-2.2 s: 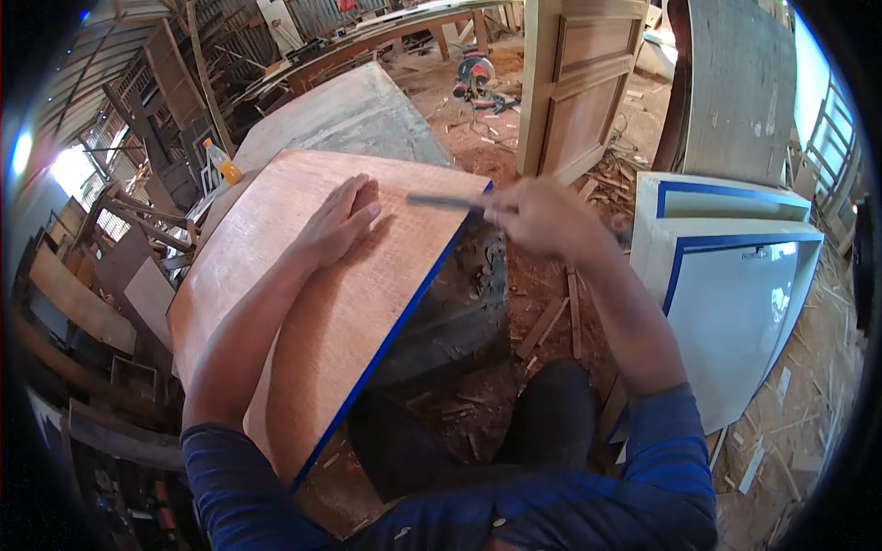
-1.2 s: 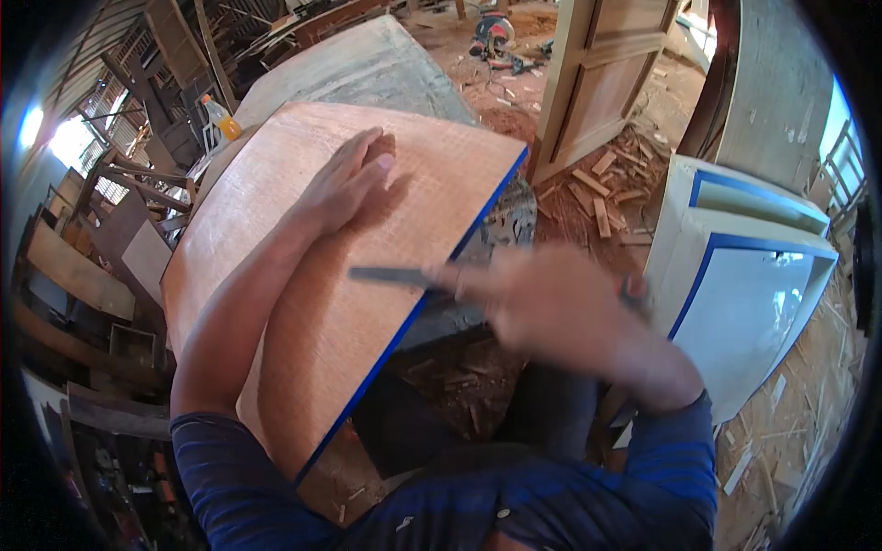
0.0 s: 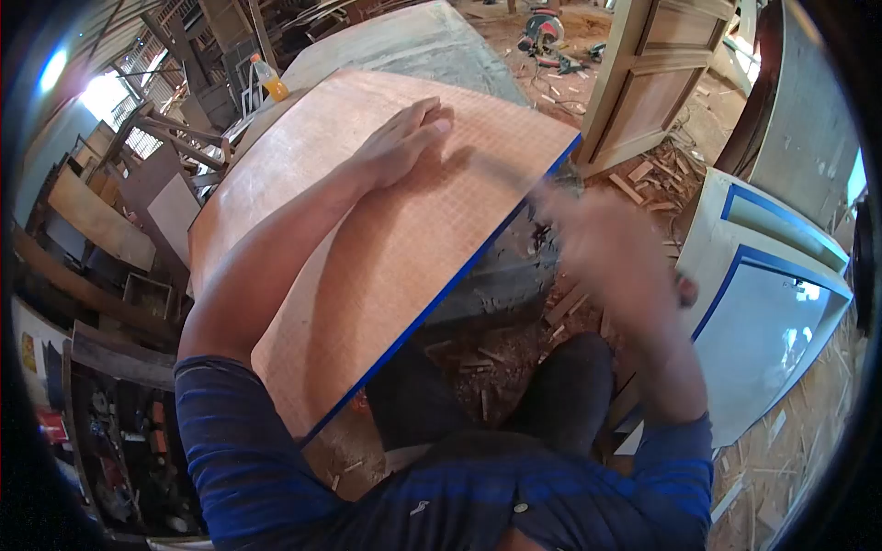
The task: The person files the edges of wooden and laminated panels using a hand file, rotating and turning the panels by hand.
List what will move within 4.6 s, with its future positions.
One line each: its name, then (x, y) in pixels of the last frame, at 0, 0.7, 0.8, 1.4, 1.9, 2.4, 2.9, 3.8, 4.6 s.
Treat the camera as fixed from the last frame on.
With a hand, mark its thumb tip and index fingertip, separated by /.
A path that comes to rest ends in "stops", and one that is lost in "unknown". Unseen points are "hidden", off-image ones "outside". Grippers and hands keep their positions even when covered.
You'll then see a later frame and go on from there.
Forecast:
square panel with white laminate face and blue edge: (361, 218) (369, 209) (366, 208) (365, 208) (379, 209) (375, 210) (383, 217) (271, 189) (197, 2)
flat hand file with red and black handle: (565, 214) (593, 173) (575, 196) (529, 248) (506, 314) (543, 234) (553, 169) (473, 83) outside
left hand: (442, 124)/(432, 99) (428, 124)/(430, 104) (429, 123)/(431, 101) (430, 126)/(427, 102) (435, 117)/(432, 98) (435, 121)/(431, 100) (437, 128)/(432, 107) (207, 310)/(193, 320) (67, 148)/(92, 161)
right hand: (562, 224)/(542, 204) (590, 177)/(579, 166) (563, 202)/(552, 189) (532, 263)/(495, 220) (511, 318)/(464, 283) (547, 242)/(517, 219) (558, 169)/(545, 152) (444, 76)/(469, 76) outside

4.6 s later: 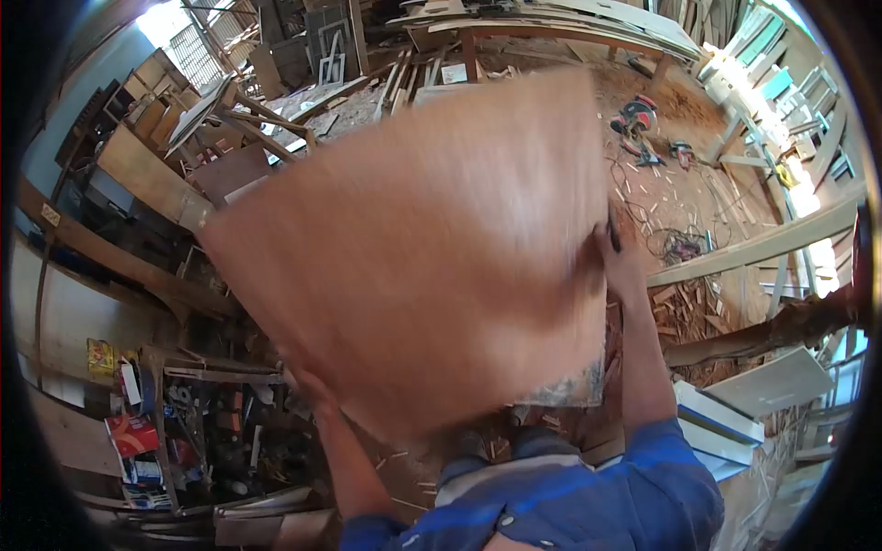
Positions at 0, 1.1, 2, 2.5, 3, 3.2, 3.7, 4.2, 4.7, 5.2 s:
square panel with white laminate face and blue edge: (427, 248) (504, 325) (528, 362) (528, 357) (533, 356) (539, 354) stops
flat hand file with red and black handle: (616, 245) (657, 265) (588, 443) (598, 451) (612, 444) (616, 434) (616, 416) (615, 416) (601, 425) (591, 423)
left hand: (278, 354)/(287, 332) (355, 331)/(384, 332) (429, 380)/(407, 378) (512, 370)/(484, 340) (528, 351)/(501, 321) (528, 349)/(502, 320) unknown
right hand: (594, 229)/(601, 242) (629, 294)/(620, 295) (587, 427)/(585, 431) (600, 439)/(589, 440) (614, 438)/(627, 423) (617, 429)/(629, 413) (611, 414)/(625, 398) (611, 420)/(622, 403) (595, 433)/(605, 416) (591, 427)/(601, 410)

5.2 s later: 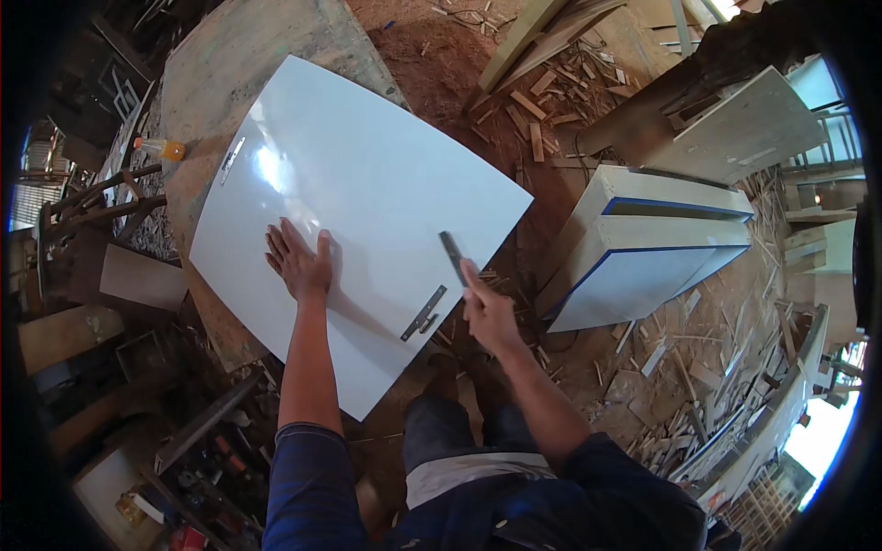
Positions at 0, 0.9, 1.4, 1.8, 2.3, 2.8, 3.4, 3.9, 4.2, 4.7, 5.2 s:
flat hand file with red and black handle: (470, 287) (531, 263) (538, 221) (547, 222) (551, 205) (548, 213) (543, 216) (591, 308) (597, 307) (511, 300) (525, 227)
right hand: (475, 291)/(474, 261) (521, 260)/(502, 240) (524, 230)/(507, 212) (536, 225)/(517, 208) (541, 209)/(524, 193) (536, 213)/(521, 196) (533, 216)/(518, 197) (583, 293)/(592, 270) (591, 306)/(598, 291) (505, 291)/(507, 295) (518, 215)/(524, 231)

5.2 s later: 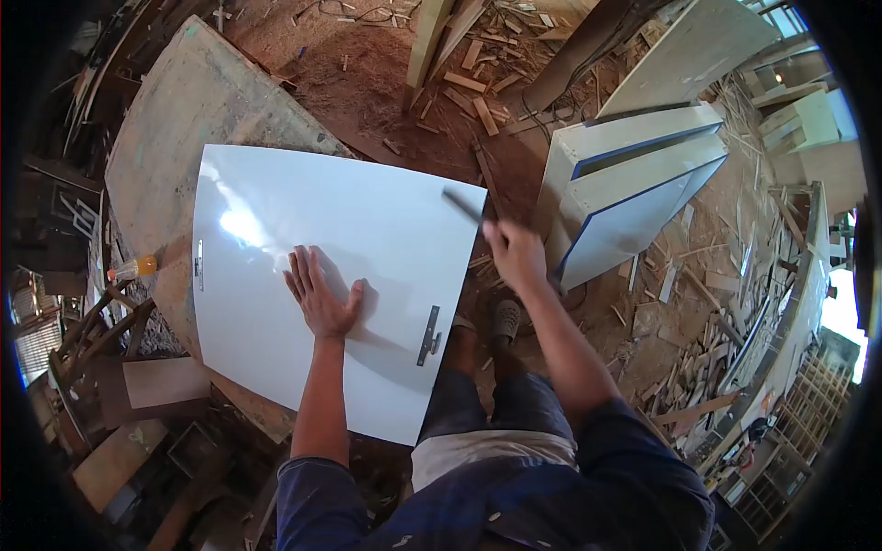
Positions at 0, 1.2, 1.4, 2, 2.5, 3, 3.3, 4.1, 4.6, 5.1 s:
square panel with white laminate face and blue edge: (331, 278) (327, 281) (331, 290) (331, 290) (329, 300) (330, 308) (331, 313) (333, 319) (331, 326) (327, 327)
flat hand file with red and black handle: (496, 231) (494, 233) (524, 177) (550, 284) (483, 254) (486, 294) (471, 310) (469, 339) (465, 313) (463, 331)
left hand: (361, 279)/(310, 248) (355, 276)/(307, 246) (358, 273)/(305, 247) (473, 311)/(468, 281) (332, 319)/(283, 299) unknown
right hand: (486, 223)/(497, 233) (482, 218)/(491, 235) (521, 166)/(520, 183) (548, 277)/(542, 291) (472, 251)/(481, 268) (474, 285)/(484, 297) (462, 304)/(472, 310) (458, 331)/(465, 336) (455, 305)/(463, 312) (456, 326)/(463, 334)

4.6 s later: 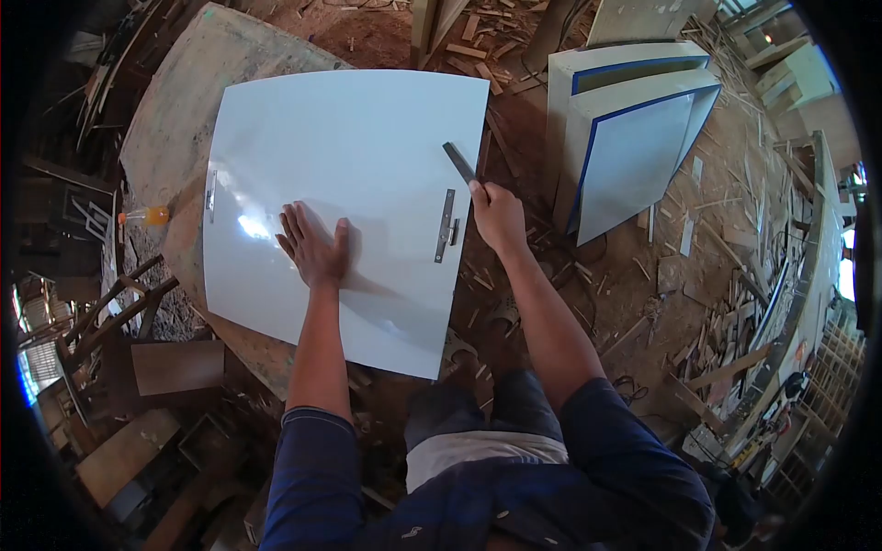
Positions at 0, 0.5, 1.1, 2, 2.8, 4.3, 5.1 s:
square panel with white laminate face and blue edge: (342, 214) (338, 214) (338, 218) (339, 224) (342, 229) (345, 219) (366, 220)
flat hand file with red and black handle: (484, 197) (483, 219) (483, 225) (481, 325) (481, 302) (485, 272) (486, 234)
right hand: (472, 184)/(481, 200) (475, 209)/(483, 226) (474, 216)/(481, 234) (457, 322)/(478, 327) (453, 309)/(476, 310) (452, 279)/(483, 283) (462, 235)/(489, 236)

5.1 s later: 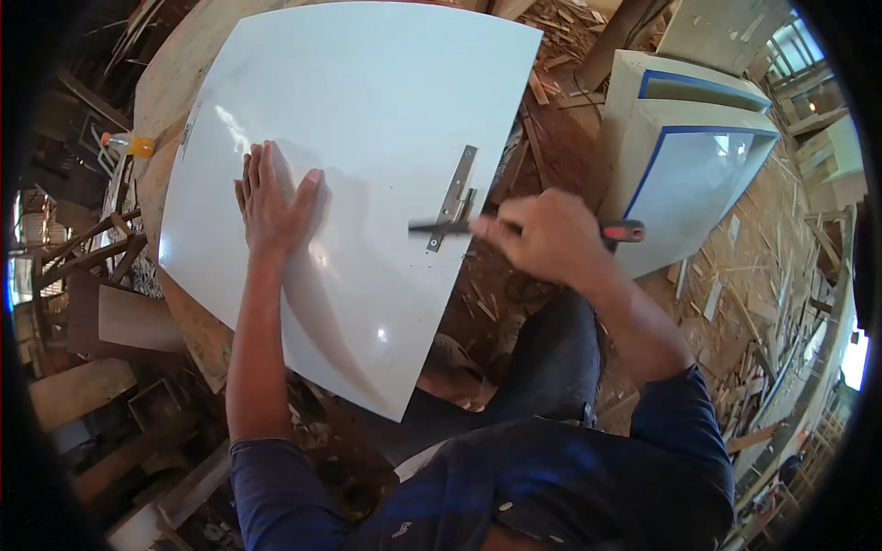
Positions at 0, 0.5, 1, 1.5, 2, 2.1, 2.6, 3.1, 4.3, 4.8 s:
square panel with white laminate face and blue edge: (347, 179) (345, 243) (379, 366) (344, 310) (328, 302) (326, 302) (321, 295) (331, 287) (328, 283) (323, 300)
flat hand file with red and black handle: (517, 229) (553, 254) (572, 275) (522, 360) (465, 361) (461, 342) (500, 358) (469, 334) (496, 295) (477, 336)
left hand: (318, 175)/(266, 142) (366, 230)/(371, 192) (478, 407)/(469, 366) (405, 386)/(378, 378) (398, 362)/(357, 356) (400, 364)/(346, 362) (380, 355)/(317, 343) stops
right hand: (481, 221)/(520, 235) (548, 253)/(544, 261) (562, 285)/(568, 257) (510, 365)/(477, 360) (471, 371)/(416, 371) (466, 351)/(410, 349) (493, 364)/(450, 363) (457, 343)/(416, 346) (472, 300)/(442, 289) (468, 340)/(429, 335)

